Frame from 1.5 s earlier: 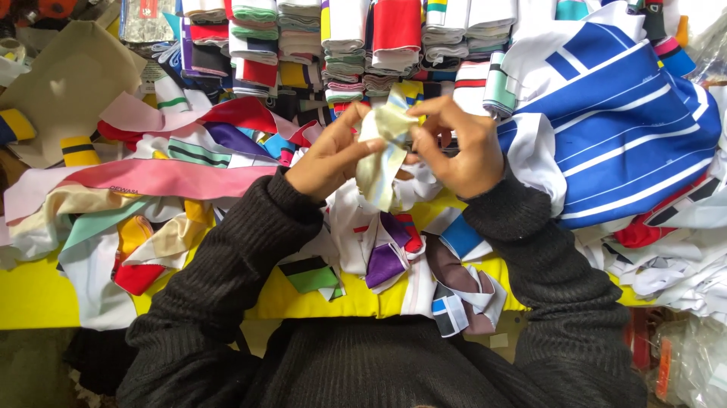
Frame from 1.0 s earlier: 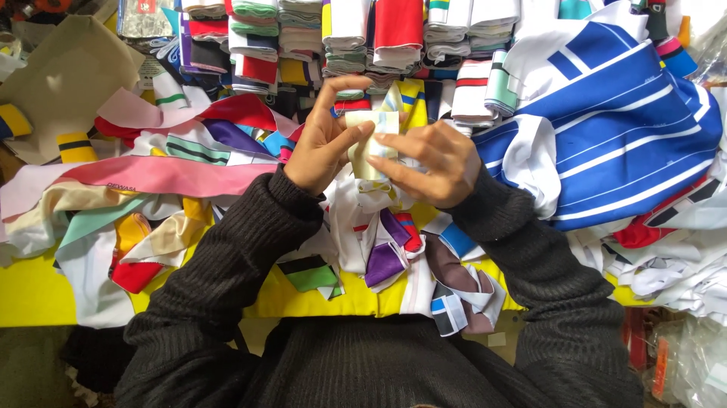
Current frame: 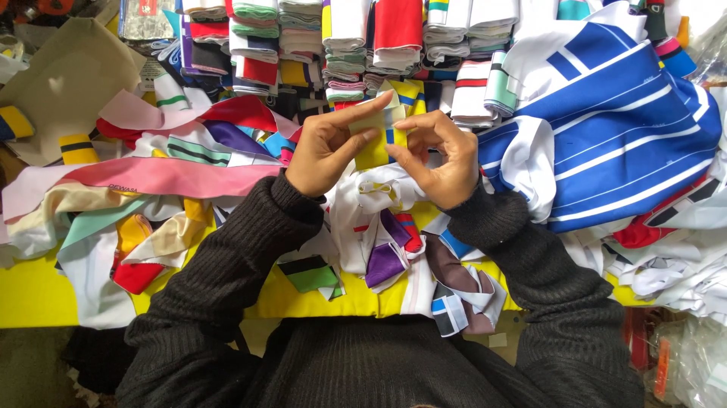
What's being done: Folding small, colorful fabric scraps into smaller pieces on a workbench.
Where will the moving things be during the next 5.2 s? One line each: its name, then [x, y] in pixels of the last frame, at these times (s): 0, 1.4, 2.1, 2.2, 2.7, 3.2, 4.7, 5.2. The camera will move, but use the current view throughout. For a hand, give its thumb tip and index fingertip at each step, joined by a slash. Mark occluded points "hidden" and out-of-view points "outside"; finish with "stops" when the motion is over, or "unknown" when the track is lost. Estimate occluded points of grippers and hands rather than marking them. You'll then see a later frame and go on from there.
yellow fabric strip with blue stripe: [381, 136] [381, 151] [381, 149] [380, 149] [379, 150] [376, 158] stops
left hand: [378, 132]/[386, 94] [363, 142]/[383, 127] [376, 156]/[382, 133] [375, 156]/[380, 132] [371, 152]/[380, 134] [361, 145]/[373, 123] [375, 151]/[378, 127] [375, 155]/[377, 129]
right hand: [384, 147]/[396, 129] [392, 160]/[392, 146] [396, 156]/[394, 151] [392, 161]/[398, 155] [388, 170]/[381, 171] [388, 195]/[377, 192] [361, 199]/[395, 128] [384, 182]/[374, 173]

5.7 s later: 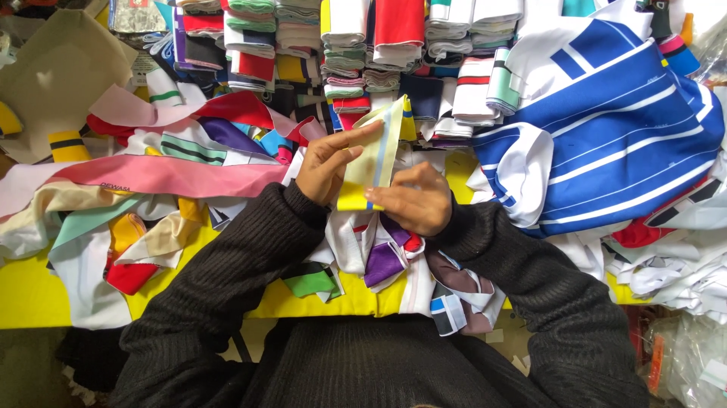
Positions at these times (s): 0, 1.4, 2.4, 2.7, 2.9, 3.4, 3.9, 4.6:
yellow fabric strip with blue stripe: [370, 164] [378, 148] [381, 147] [383, 147] [384, 151] [378, 151] [379, 157] [375, 159]
left hand: [359, 147]/[374, 124] [371, 152]/[374, 117] [374, 165]/[381, 125] [383, 169]/[388, 133] [381, 168]/[384, 129] [374, 155]/[379, 121] [373, 157]/[387, 137] [384, 173]/[392, 128]
right hand: [381, 204]/[370, 199] [378, 178]/[379, 156] [396, 163]/[390, 156] [394, 162]/[391, 155] [401, 155]/[405, 145] [380, 174]/[390, 143] [386, 181]/[377, 179] [387, 166]/[385, 154]

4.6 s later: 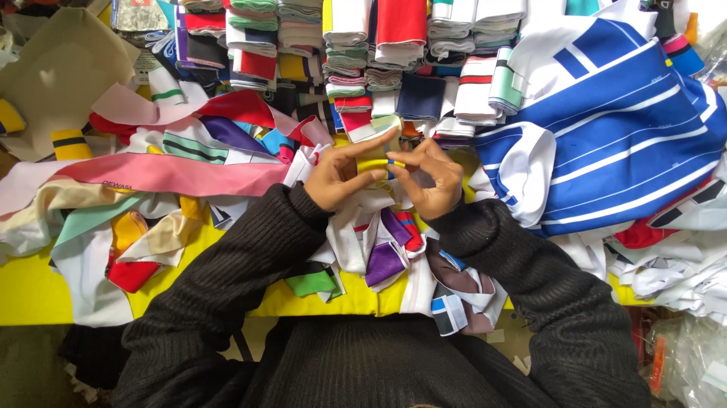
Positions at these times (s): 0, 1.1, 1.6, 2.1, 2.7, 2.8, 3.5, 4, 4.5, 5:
yellow fabric strip with blue stripe: [377, 159] [372, 153] [370, 163] [380, 153] [374, 156] [377, 156] [385, 163] [379, 163] [400, 138] [423, 103]
left hand: [386, 173]/[394, 128] [376, 150]/[383, 113] [364, 147]/[375, 120] [380, 164]/[385, 125] [375, 157]/[380, 122] [375, 155]/[383, 126] [375, 161]/[370, 116] [377, 162]/[375, 113] [365, 156]/[384, 116] [369, 154]/[385, 127]
right hand: [388, 166]/[387, 154] [391, 168]/[380, 165] [393, 186]/[381, 180] [400, 160]/[396, 151] [393, 169]/[381, 165] [397, 165]/[387, 161] [387, 176]/[400, 155] [384, 188]/[379, 180] [411, 147]/[409, 137] [411, 118]/[405, 118]

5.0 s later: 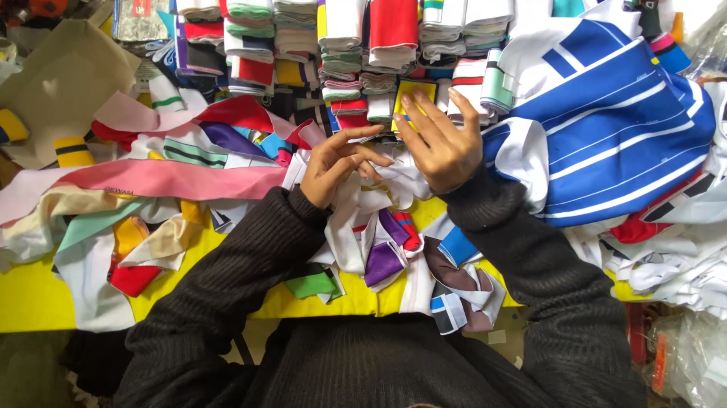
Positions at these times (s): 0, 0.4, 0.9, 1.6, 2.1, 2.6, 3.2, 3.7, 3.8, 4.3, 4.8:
purple and white fabric strip: [365, 238] [365, 238] [365, 238] [365, 238] [365, 238] [359, 216] [372, 187] [391, 177] [391, 175] [362, 177] [391, 153]
left hand: [363, 156]/[379, 129] [364, 155]/[380, 134] [362, 158]/[382, 136] [363, 158]/[382, 138] [336, 137]/[354, 122] [339, 134]/[355, 127] [360, 145]/[363, 161] [385, 184]/[392, 184] [386, 192]/[389, 179] [338, 139]/[347, 166] [382, 182]/[384, 155]
right hand: [404, 120]/[397, 120] [404, 116]/[402, 102] [387, 133]/[399, 102] [400, 121]/[403, 113] [370, 177]/[365, 161] [372, 167]/[366, 165] [392, 162]/[389, 137] [422, 128]/[428, 131] [437, 126]/[436, 129] [389, 165]/[391, 169] [393, 146]/[401, 151]

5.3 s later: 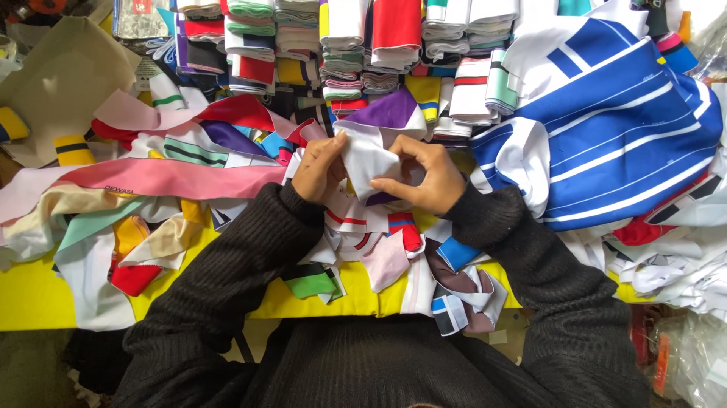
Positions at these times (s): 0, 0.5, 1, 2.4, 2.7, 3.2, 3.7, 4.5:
left hand: [341, 133]/[359, 153] [383, 183]/[387, 187] [350, 147]/[358, 156] [374, 159]/[373, 133] [368, 154]/[365, 129] [378, 153]/[377, 138] [368, 166]/[369, 149] [374, 160]/[379, 135]
right hand: [373, 184]/[388, 170] [401, 143]/[393, 133] [383, 182]/[373, 170] [377, 159]/[391, 146] [379, 170]/[392, 151] [380, 190]/[370, 177] [387, 149]/[385, 145] [378, 162]/[381, 142]

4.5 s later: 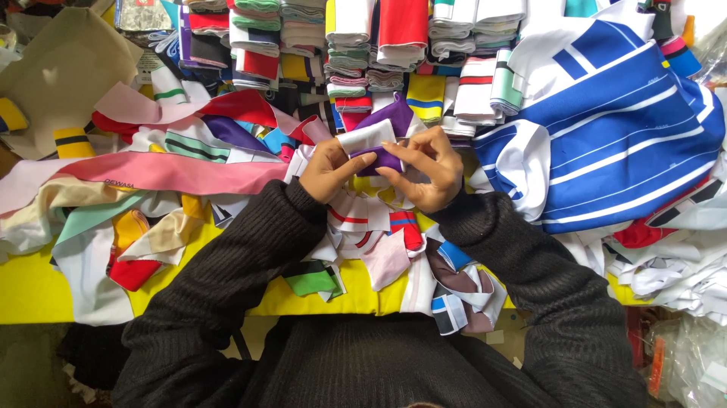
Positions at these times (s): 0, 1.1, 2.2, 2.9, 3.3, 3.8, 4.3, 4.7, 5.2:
purple and white fabric strip: [375, 143] [367, 155] [375, 144] [378, 173] [364, 171] [365, 155] [362, 155] [375, 149] [360, 135]
left hand: [378, 160]/[383, 135] [377, 145]/[383, 139] [376, 154]/[386, 134] [378, 201]/[388, 183] [357, 192]/[372, 185] [377, 166]/[386, 133] [367, 143]/[374, 139] [361, 156]/[374, 136] [366, 140]/[363, 117]
right hand: [382, 163]/[386, 142] [386, 187]/[375, 182] [391, 152]/[392, 148] [413, 151]/[389, 141] [377, 165]/[377, 163] [383, 185]/[373, 179] [387, 173]/[370, 167] [393, 151]/[388, 140] [381, 168]/[418, 110]

